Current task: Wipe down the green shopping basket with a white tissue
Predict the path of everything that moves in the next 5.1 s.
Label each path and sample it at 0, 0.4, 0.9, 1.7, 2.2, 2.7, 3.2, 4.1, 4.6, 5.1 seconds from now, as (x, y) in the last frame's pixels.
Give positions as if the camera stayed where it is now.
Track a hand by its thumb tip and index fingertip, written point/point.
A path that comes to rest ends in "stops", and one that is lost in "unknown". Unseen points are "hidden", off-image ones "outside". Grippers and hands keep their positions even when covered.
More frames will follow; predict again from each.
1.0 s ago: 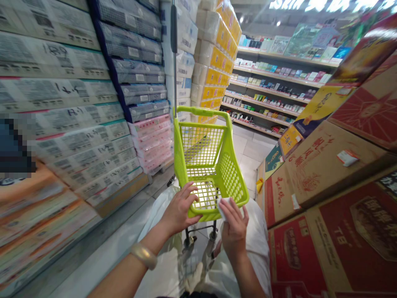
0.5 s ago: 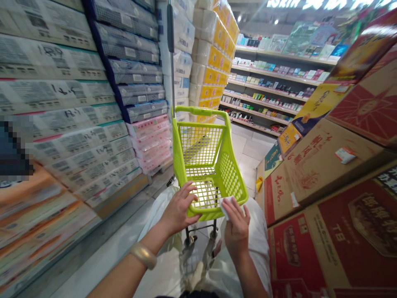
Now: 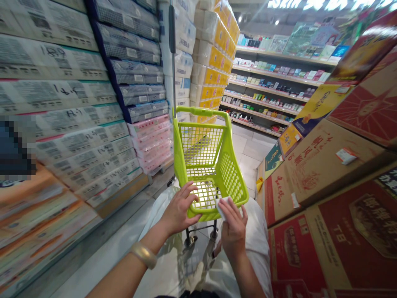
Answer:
white tissue: (223, 206) (207, 212) (205, 213) (239, 204) (242, 204) (237, 205) (235, 205) (227, 204) (211, 204) (203, 200)
left hand: (198, 214)/(198, 205) (199, 213)/(199, 204) (199, 212)/(199, 204) (199, 214)/(198, 205) (199, 214)/(198, 205) (198, 214)/(198, 205) (198, 214)/(198, 205) (182, 204)/(190, 195) (201, 216)/(211, 194) (192, 209)/(196, 202)
right hand: (228, 219)/(217, 205) (216, 224)/(202, 211) (214, 226)/(199, 213) (239, 216)/(232, 202) (243, 215)/(236, 202) (239, 216)/(232, 202) (237, 216)/(230, 203) (233, 210)/(223, 202) (219, 212)/(207, 200) (215, 209)/(199, 206)

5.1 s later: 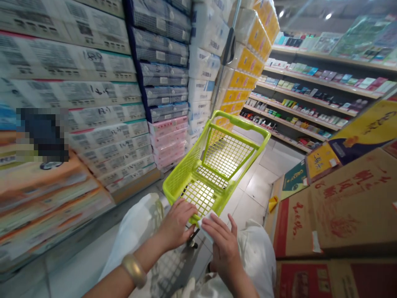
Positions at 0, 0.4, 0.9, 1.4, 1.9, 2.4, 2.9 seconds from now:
green shopping basket cart: (213, 171) (212, 168) (210, 175) (214, 188) (218, 200) (218, 203) (215, 202)
white tissue: (206, 220) (204, 214) (195, 224) (188, 243) (184, 263) (185, 266) (207, 246)
left hand: (193, 225)/(199, 218) (187, 221)/(191, 217) (182, 219)/(182, 222) (176, 225)/(174, 235) (170, 236)/(167, 246) (168, 237)/(165, 249) (180, 240)/(186, 241)
right hand: (217, 235)/(201, 227) (211, 228)/(197, 222) (203, 239)/(188, 227) (200, 259)/(181, 249) (196, 274)/(177, 266) (198, 280)/(179, 269) (214, 263)/(199, 247)

